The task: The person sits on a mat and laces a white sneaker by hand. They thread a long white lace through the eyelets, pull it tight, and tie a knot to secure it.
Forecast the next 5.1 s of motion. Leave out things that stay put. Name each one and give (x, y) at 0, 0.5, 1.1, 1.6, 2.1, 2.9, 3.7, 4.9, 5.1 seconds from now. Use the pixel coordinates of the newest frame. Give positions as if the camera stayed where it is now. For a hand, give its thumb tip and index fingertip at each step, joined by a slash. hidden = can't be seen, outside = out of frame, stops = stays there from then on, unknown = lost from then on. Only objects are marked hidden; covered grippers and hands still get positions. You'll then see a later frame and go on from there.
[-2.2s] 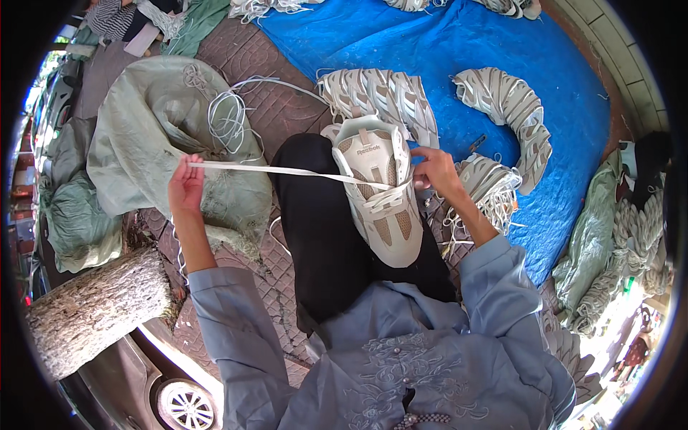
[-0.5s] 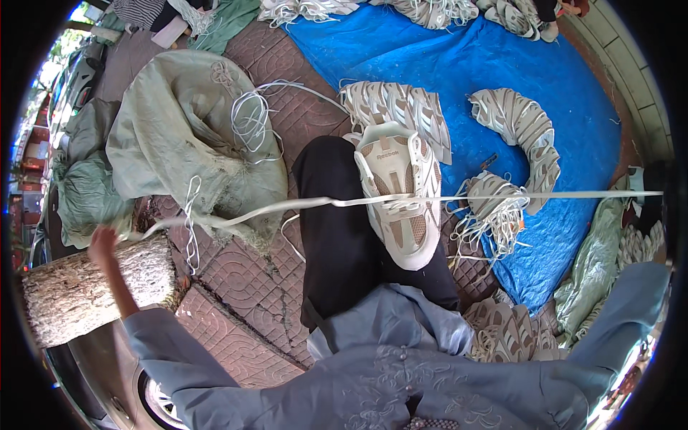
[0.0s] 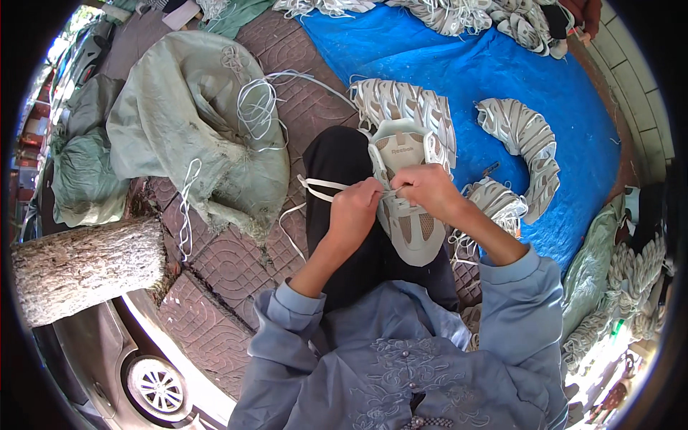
long white shoelace: (393, 198) (394, 204) (396, 208) (411, 203) (414, 202) (411, 191) stops
left hand: (377, 191)/(377, 190) (383, 196)/(382, 194) (383, 193)/(377, 195) (407, 176)/(409, 171) (413, 183)/(410, 185) (363, 210)/(370, 215) (383, 211)/(390, 195) (373, 187)/(385, 177) (377, 183)/(387, 168)
right hand: (399, 193)/(396, 191) (404, 204)/(402, 205) (408, 210)/(405, 206) (431, 195)/(430, 192) (425, 195)/(429, 193) (371, 230)/(370, 217) (446, 178)/(441, 162) (520, 121)/(518, 120) (473, 155)/(472, 139)

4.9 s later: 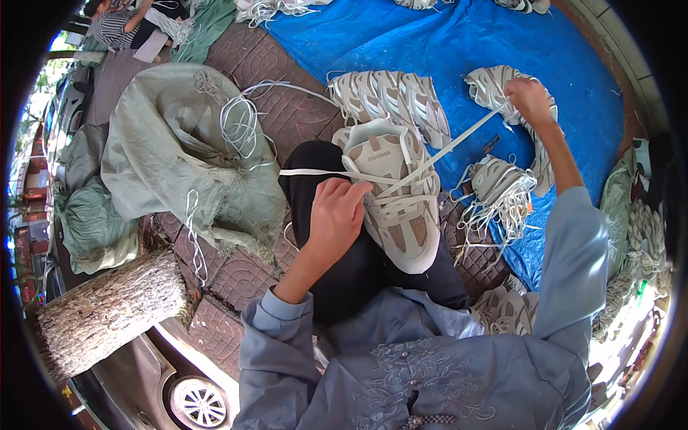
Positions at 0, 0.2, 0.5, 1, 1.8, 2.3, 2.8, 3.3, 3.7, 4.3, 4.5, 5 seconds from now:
long white shoelace: (398, 200) (395, 201) (394, 207) (381, 205) (392, 203) (388, 204) (382, 208) (377, 209) (379, 210) (391, 209) (393, 208) (396, 209)
left hand: (357, 199)/(367, 188) (359, 196)/(366, 181) (366, 187)/(368, 182) (239, 190)/(240, 193) (135, 187)/(138, 183) (124, 219)/(127, 215) (356, 199)/(358, 196) (356, 209)/(355, 204) (355, 207)/(355, 198) (380, 186)/(378, 186) (386, 177)/(386, 178) (394, 182)/(393, 182)
right hand: (512, 92)/(510, 92) (464, 141)/(460, 124) (419, 197)/(417, 193) (425, 172)/(418, 167) (594, 108)/(588, 108) (640, 109)/(636, 94) (379, 200)/(376, 198) (383, 210)/(380, 210) (384, 217)/(384, 215) (415, 194)/(414, 191) (414, 191)/(413, 187) (410, 195)/(416, 193)

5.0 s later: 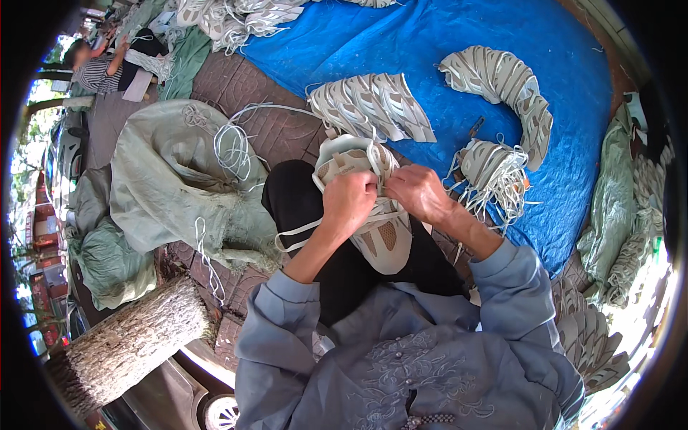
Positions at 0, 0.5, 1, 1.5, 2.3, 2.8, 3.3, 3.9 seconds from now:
long white shoelace: (380, 210) (364, 217) (346, 217) (377, 200) (368, 199) (371, 198) stops
left hand: (372, 185)/(373, 185) (344, 213)/(342, 219) (187, 203)/(186, 194) (304, 214)/(304, 194) (329, 203)/(327, 205) (339, 209)/(335, 213) (348, 206)/(346, 204) (338, 205)/(339, 196)
right hand: (391, 194)/(396, 191) (383, 195)/(384, 189) (362, 175)/(347, 183) (442, 46)/(433, 52) (518, 13)/(504, 11) (537, 9)/(525, 7) (518, 12)/(507, 12) (505, 15)/(500, 15)

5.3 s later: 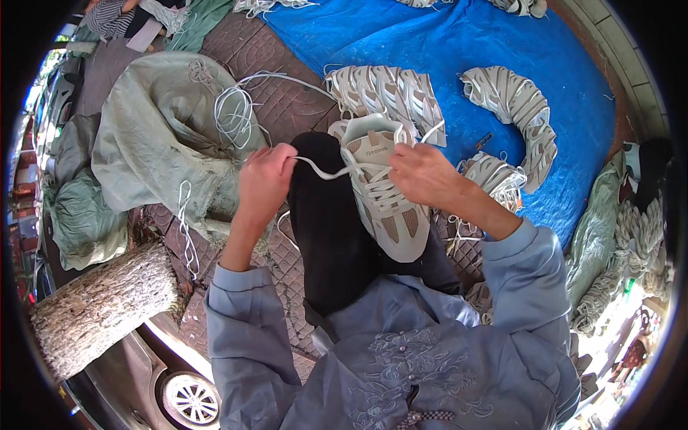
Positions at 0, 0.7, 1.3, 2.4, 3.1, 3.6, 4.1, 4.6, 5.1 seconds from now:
long white shoelace: (383, 189) (394, 195) (394, 191) (396, 194) (400, 194) (400, 191) (386, 189) (385, 188) (390, 192)
left hand: (292, 158)/(291, 153) (379, 190)/(381, 189) (387, 179)/(389, 173) (388, 197)/(387, 190) (393, 194)/(393, 188) (390, 188)/(393, 184) (357, 176)/(357, 173) (302, 166)/(304, 164) (399, 158)/(390, 145)
right hand: (402, 182)/(405, 178) (404, 183)/(410, 179) (408, 180)/(410, 173) (430, 186)/(426, 173) (518, 214)/(519, 203) (410, 196)/(401, 185) (411, 184)/(416, 181) (424, 169)/(422, 154) (434, 118)/(427, 117)

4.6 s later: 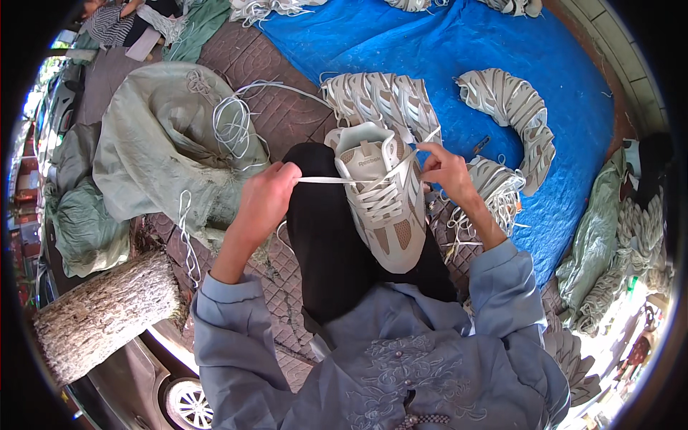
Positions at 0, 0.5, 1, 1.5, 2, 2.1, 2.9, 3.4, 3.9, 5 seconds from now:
left hand: (296, 176)/(298, 174) (391, 167)/(382, 154) (150, 144)/(155, 134) (157, 212)/(163, 208) (109, 206)/(111, 205) (98, 212)/(100, 211) (367, 180)/(367, 175) (360, 190)/(364, 185) (360, 186)/(362, 183) (358, 196)/(366, 186)
right hand: (419, 176)/(417, 161) (427, 125)/(420, 124) (351, 176)/(331, 169) (541, 61)/(536, 49) (644, 142)/(641, 134) (635, 132)/(632, 123) (404, 184)/(406, 183) (389, 183)/(390, 182) (384, 178)/(383, 176) (384, 183)/(383, 177)

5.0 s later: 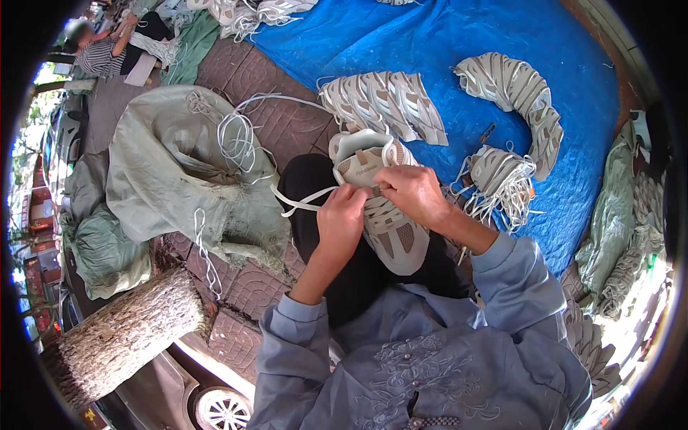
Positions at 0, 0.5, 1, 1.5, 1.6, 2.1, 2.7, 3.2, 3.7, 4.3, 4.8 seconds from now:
left hand: (360, 202)/(367, 192) (363, 198)/(371, 190) (363, 196)/(365, 189) (372, 198)/(374, 188) (374, 203)/(377, 192) (399, 250)/(404, 231) (367, 199)/(366, 188) (366, 194)/(367, 186) (368, 194)/(367, 187) (368, 190)/(364, 189) (361, 198)/(361, 187)
right hand: (385, 187)/(384, 182) (384, 194)/(387, 188) (391, 200)/(390, 192) (392, 197)/(390, 188) (393, 185)/(389, 176) (378, 190)/(372, 182) (383, 189)/(382, 182) (380, 178)/(380, 174) (382, 183)/(379, 178) (415, 160)/(408, 161) (417, 164)/(409, 165)

